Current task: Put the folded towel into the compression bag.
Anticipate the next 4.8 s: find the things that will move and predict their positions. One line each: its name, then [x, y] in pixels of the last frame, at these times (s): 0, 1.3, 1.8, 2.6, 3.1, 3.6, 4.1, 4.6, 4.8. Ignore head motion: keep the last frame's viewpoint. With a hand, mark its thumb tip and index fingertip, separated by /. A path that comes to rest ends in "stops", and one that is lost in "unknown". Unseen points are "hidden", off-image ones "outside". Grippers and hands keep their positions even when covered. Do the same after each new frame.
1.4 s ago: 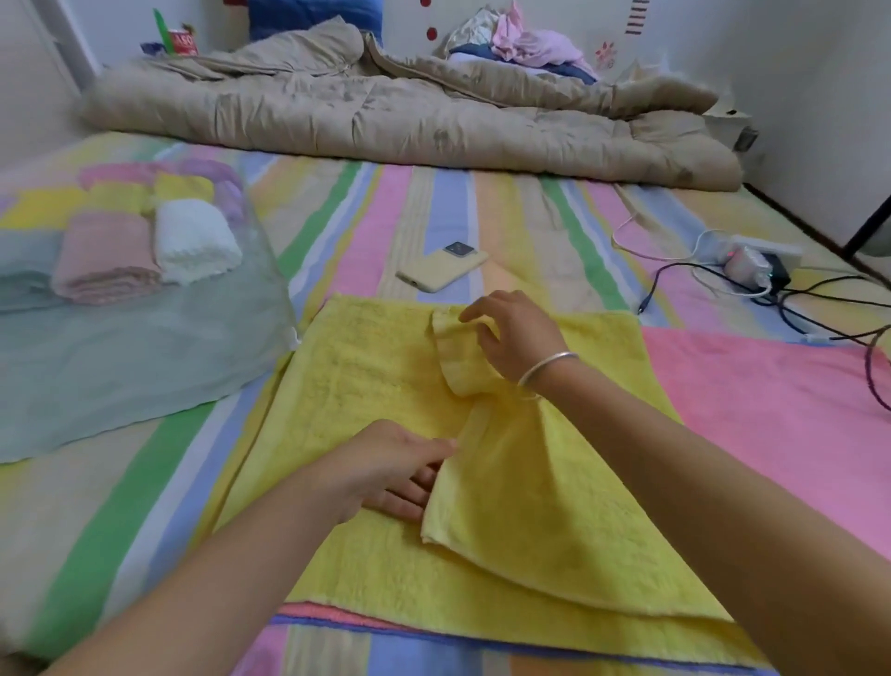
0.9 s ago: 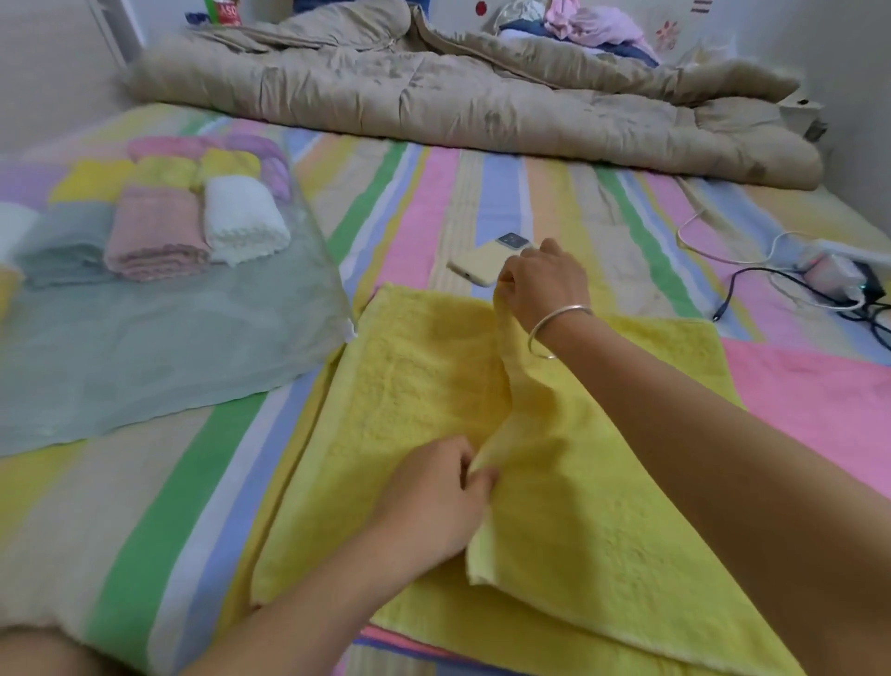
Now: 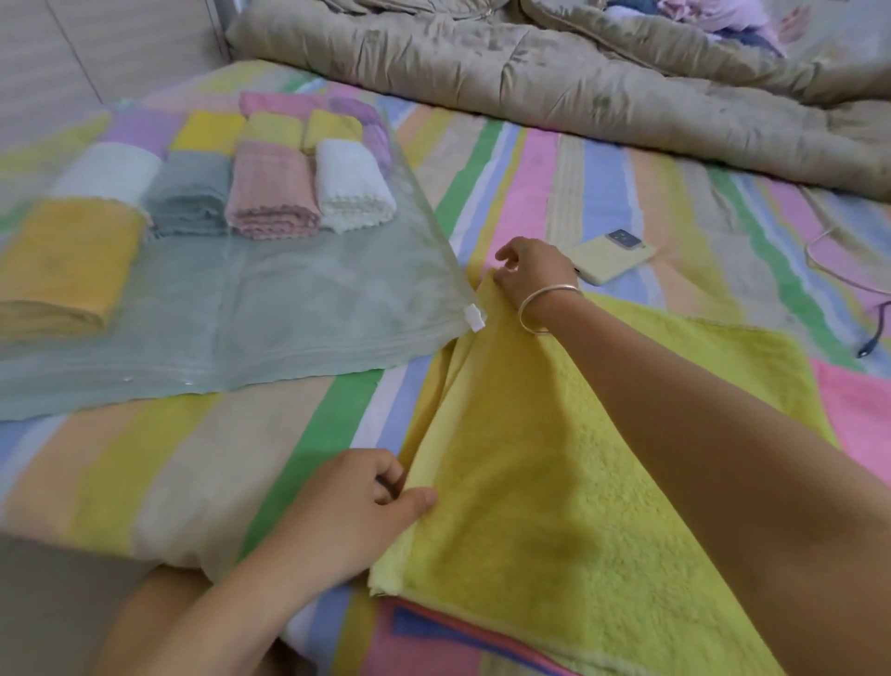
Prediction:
yellow towel: [585, 467] [642, 490] [699, 526] [592, 460] [590, 469] [545, 470] [529, 460] [542, 431] [542, 431]
left hand: [436, 488]/[386, 504] [669, 642]/[656, 612] outside outside/[813, 609] [786, 599]/[782, 603] [449, 500]/[455, 469] [401, 509]/[407, 508] [515, 532]/[519, 471] [520, 524]/[539, 482]
right hand: [502, 267]/[497, 259] [764, 566]/[772, 561] outside [794, 359]/[764, 336] [748, 301]/[729, 300] [536, 247]/[540, 242] [520, 250]/[506, 228] [657, 563]/[594, 485] [610, 600]/[572, 520]

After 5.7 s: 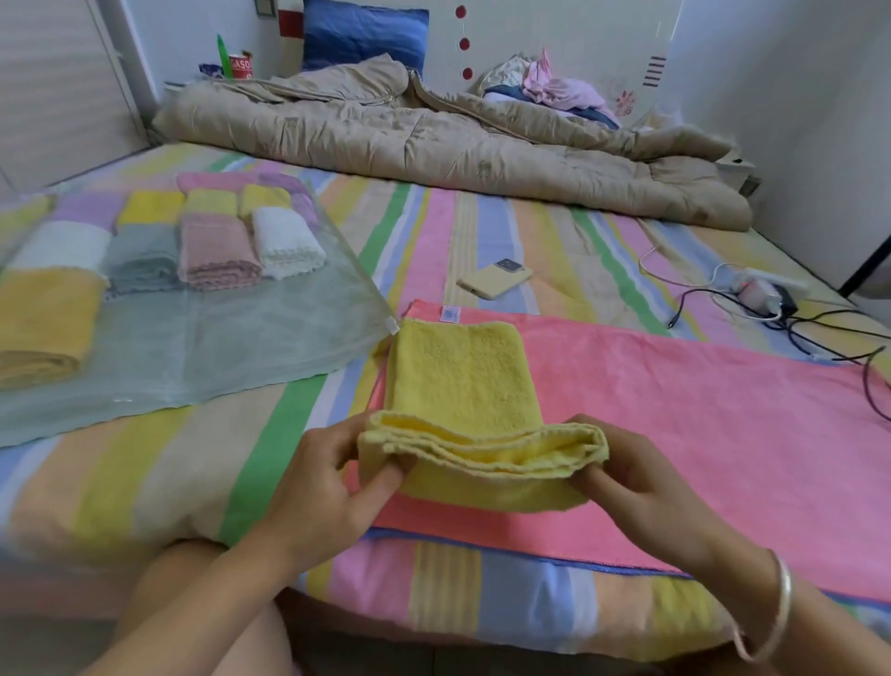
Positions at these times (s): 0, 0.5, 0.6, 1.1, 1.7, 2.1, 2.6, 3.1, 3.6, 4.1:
yellow towel: [471, 418] [462, 419] [460, 418] [468, 412] [466, 360] [471, 401] [475, 432] [410, 454] [196, 512] [160, 525]
left hand: [412, 457]/[434, 442] [403, 397]/[390, 424] [403, 395]/[393, 415] [442, 491]/[463, 415] [428, 300]/[428, 328] [430, 347]/[421, 363] [445, 402]/[468, 329] [410, 430]/[401, 400] [95, 479]/[71, 387] [60, 511]/[88, 455]
right hand: [564, 455]/[549, 469] [520, 412]/[512, 420] [519, 410]/[511, 415] [529, 404]/[541, 379] [515, 333]/[518, 330] [514, 358]/[521, 375] [506, 392]/[524, 406] [450, 391]/[451, 351] [153, 396]/[177, 374] [186, 385]/[177, 392]

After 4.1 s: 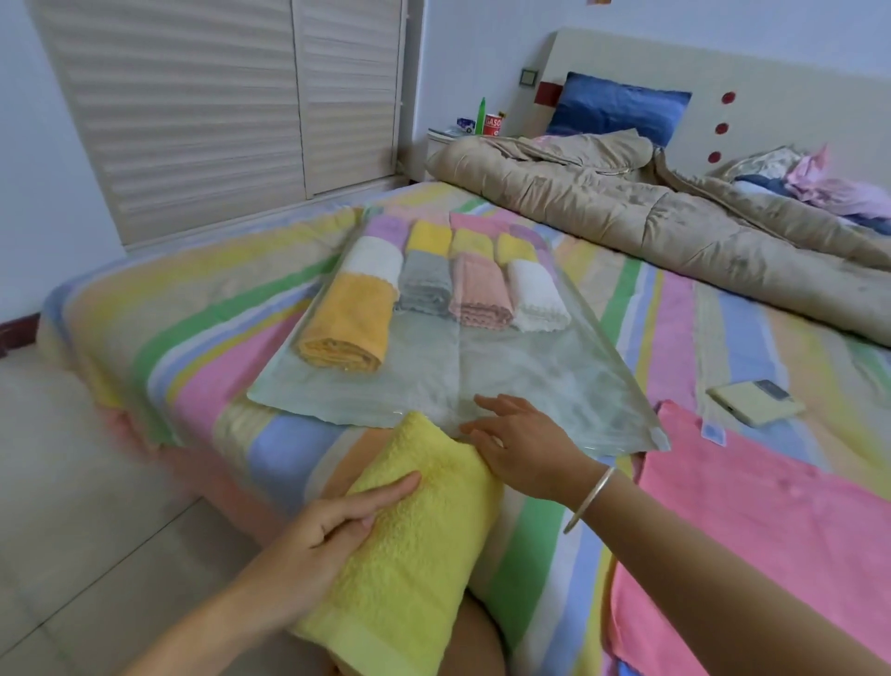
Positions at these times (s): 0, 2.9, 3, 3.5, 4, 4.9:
yellow towel: [411, 544] [426, 332] stops
pink towel with rabbit print: [773, 523] [773, 523] [773, 523] [773, 523] outside outside
clear plastic compression bag: [452, 332] [454, 337] [481, 320] stops
left hand: [378, 510]/[425, 476] [405, 380]/[395, 355] [451, 423]/[449, 381] outside outside outside
right hand: [472, 424]/[452, 422] [413, 399]/[439, 335] [467, 449]/[478, 387] outside outside outside

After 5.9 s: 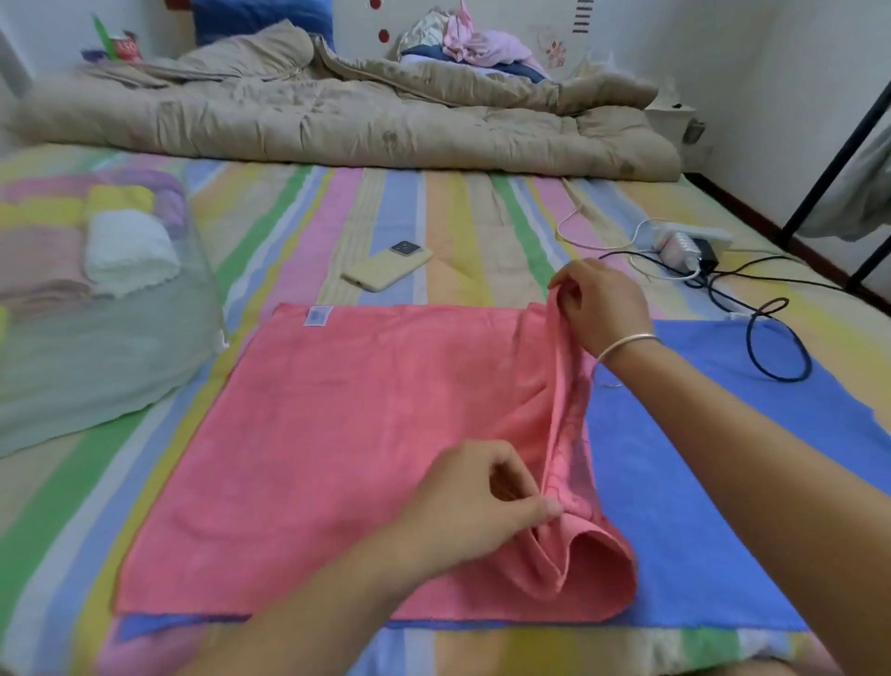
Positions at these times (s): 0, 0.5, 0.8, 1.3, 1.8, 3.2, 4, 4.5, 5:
pink towel with rabbit print: [404, 453] [367, 455] [376, 443] [350, 442] [363, 449] [377, 452] [331, 451] [313, 469] [271, 460]
left hand: [557, 501]/[533, 502] [198, 504]/[177, 517] [221, 465]/[179, 511] [189, 474]/[133, 519] [174, 514]/[164, 466] [620, 537]/[569, 500] [376, 512]/[358, 523] [176, 523]/[155, 540] [136, 547]/[123, 548]
right hand: [567, 286]/[553, 283] [310, 306]/[293, 298] [326, 296]/[337, 288] [295, 285]/[305, 288] [311, 332]/[328, 294] [625, 422]/[575, 455] [432, 270]/[431, 265] [297, 289]/[295, 294] [285, 302]/[279, 275]

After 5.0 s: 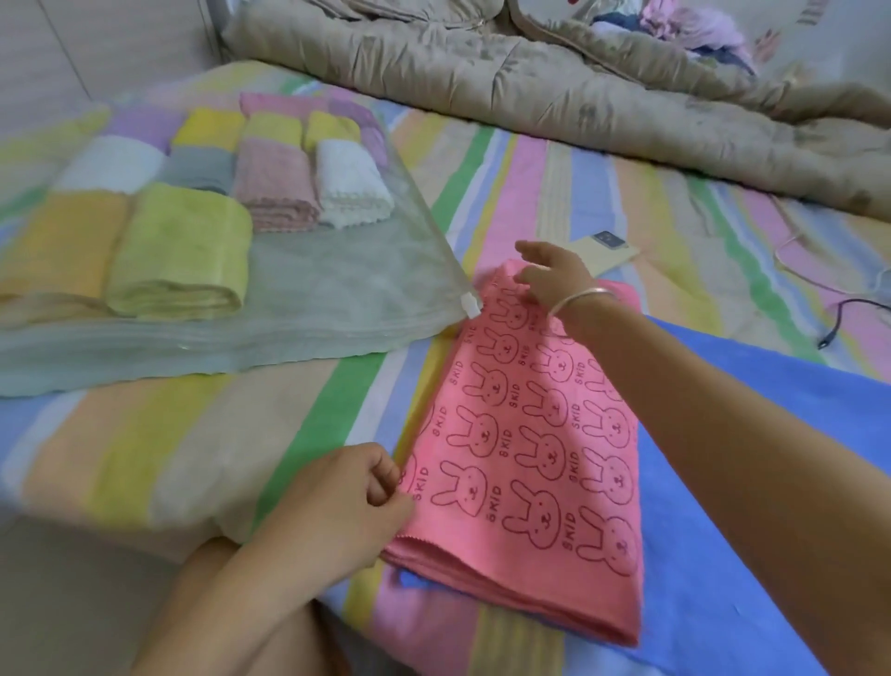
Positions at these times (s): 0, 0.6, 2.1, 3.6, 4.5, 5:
pink towel with rabbit print: [529, 446] [537, 423] [555, 452] [538, 458] [506, 459] [303, 510]
left hand: [403, 495]/[393, 492] [533, 516]/[532, 449] [484, 431]/[461, 389] [496, 381]/[458, 401] [565, 464]/[520, 419] [237, 449]/[237, 370]
right hand: [525, 276]/[517, 245] [608, 570]/[578, 496] [633, 475]/[629, 519] [651, 430]/[643, 465] [619, 421]/[610, 364] [331, 357]/[340, 358]

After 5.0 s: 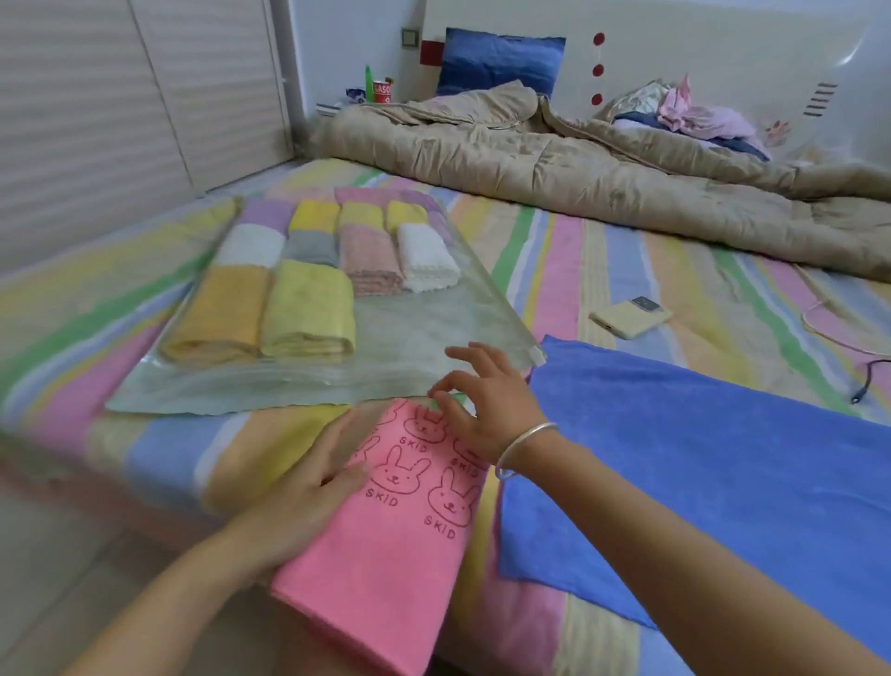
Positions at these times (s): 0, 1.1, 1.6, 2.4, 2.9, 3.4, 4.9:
pink towel with rabbit print: [397, 523] [405, 338] [396, 328] [383, 313] [391, 318] stops
blue towel with rabbit print: [710, 481] [710, 481] [710, 481] [710, 481] [710, 481] [710, 481] [719, 526]
clear plastic compression bag: [334, 307] [328, 285] [334, 275] [356, 264] [686, 364] stops
left hand: [376, 455]/[377, 397] [386, 311]/[400, 301] unknown
right hand: [436, 392]/[434, 395] [471, 339]/[423, 311] [467, 362]/[425, 331] [462, 357]/[425, 329] [644, 479]/[619, 464] outside [784, 435]/[773, 431]

